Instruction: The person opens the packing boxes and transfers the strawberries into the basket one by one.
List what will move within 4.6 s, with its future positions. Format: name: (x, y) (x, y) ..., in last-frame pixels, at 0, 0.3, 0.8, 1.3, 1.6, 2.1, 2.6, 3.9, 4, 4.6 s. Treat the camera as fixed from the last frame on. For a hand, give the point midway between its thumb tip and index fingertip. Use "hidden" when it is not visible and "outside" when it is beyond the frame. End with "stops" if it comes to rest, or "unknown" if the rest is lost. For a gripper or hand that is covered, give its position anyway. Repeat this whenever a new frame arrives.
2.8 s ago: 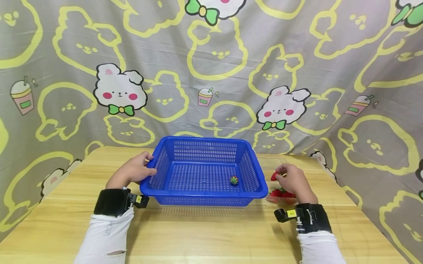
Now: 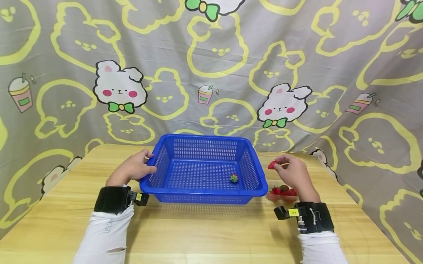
red strawberry: (272, 165) (271, 163) (271, 164) (267, 162) (267, 159) (261, 160) (255, 159) (216, 194) stops
right hand: (277, 164) (276, 163) (278, 163) (276, 161) (274, 159) (269, 159) (263, 159) (257, 161) (257, 161) (264, 162)

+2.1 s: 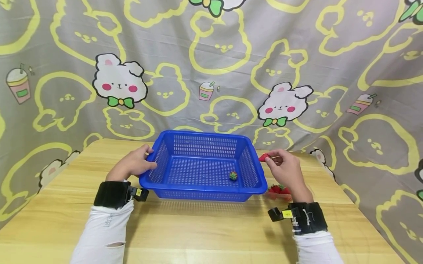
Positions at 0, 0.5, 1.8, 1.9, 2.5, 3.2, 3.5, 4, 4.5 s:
red strawberry: (264, 158) (258, 157) (218, 192) stops
right hand: (269, 157) (263, 157) (257, 159) (257, 159) (264, 160) (267, 164) (268, 167) (271, 174) (274, 182)

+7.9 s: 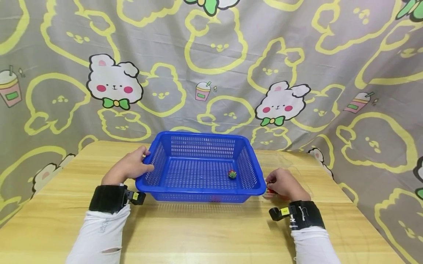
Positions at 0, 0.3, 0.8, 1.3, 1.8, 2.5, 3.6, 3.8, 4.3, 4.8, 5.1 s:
red strawberry: (270, 189) (270, 189) (270, 188) (270, 186) (269, 184) (270, 180) (269, 178) (269, 177) (269, 175) stops
right hand: (268, 187) (268, 187) (268, 184) (268, 182) (268, 181) (270, 178) (270, 174) (270, 173) (270, 172) (270, 169) (270, 168)

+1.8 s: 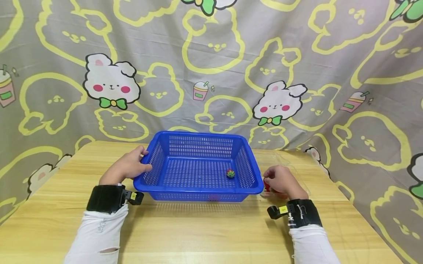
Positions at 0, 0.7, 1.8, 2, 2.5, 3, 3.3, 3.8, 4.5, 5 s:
red strawberry: (267, 183) (268, 179) (267, 177) (267, 176) (267, 174) (267, 172) (267, 171) (267, 168) (265, 165) (262, 163)
right hand: (266, 180) (267, 177) (267, 173) (267, 172) (268, 171) (268, 168) (268, 167) (268, 164) (268, 162) (265, 160)

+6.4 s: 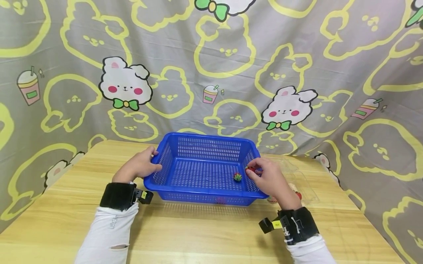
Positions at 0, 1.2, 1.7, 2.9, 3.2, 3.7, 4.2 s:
red strawberry: (251, 171) (243, 186) stops
right hand: (248, 170) (257, 165) (273, 164) (288, 193) (289, 194) (289, 198) (286, 199)

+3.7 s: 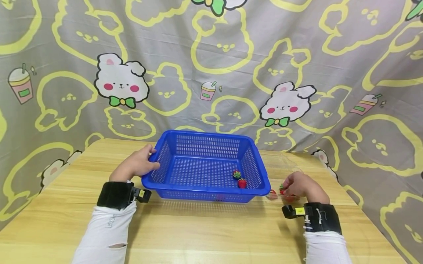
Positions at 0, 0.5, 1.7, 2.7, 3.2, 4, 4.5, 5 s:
red strawberry: (284, 191) (283, 191) (280, 189) (279, 187) (280, 184) (280, 181) (280, 179) (280, 177)
right hand: (287, 195) (285, 196) (282, 192) (282, 189) (282, 187) (282, 184) (282, 181) (281, 178)

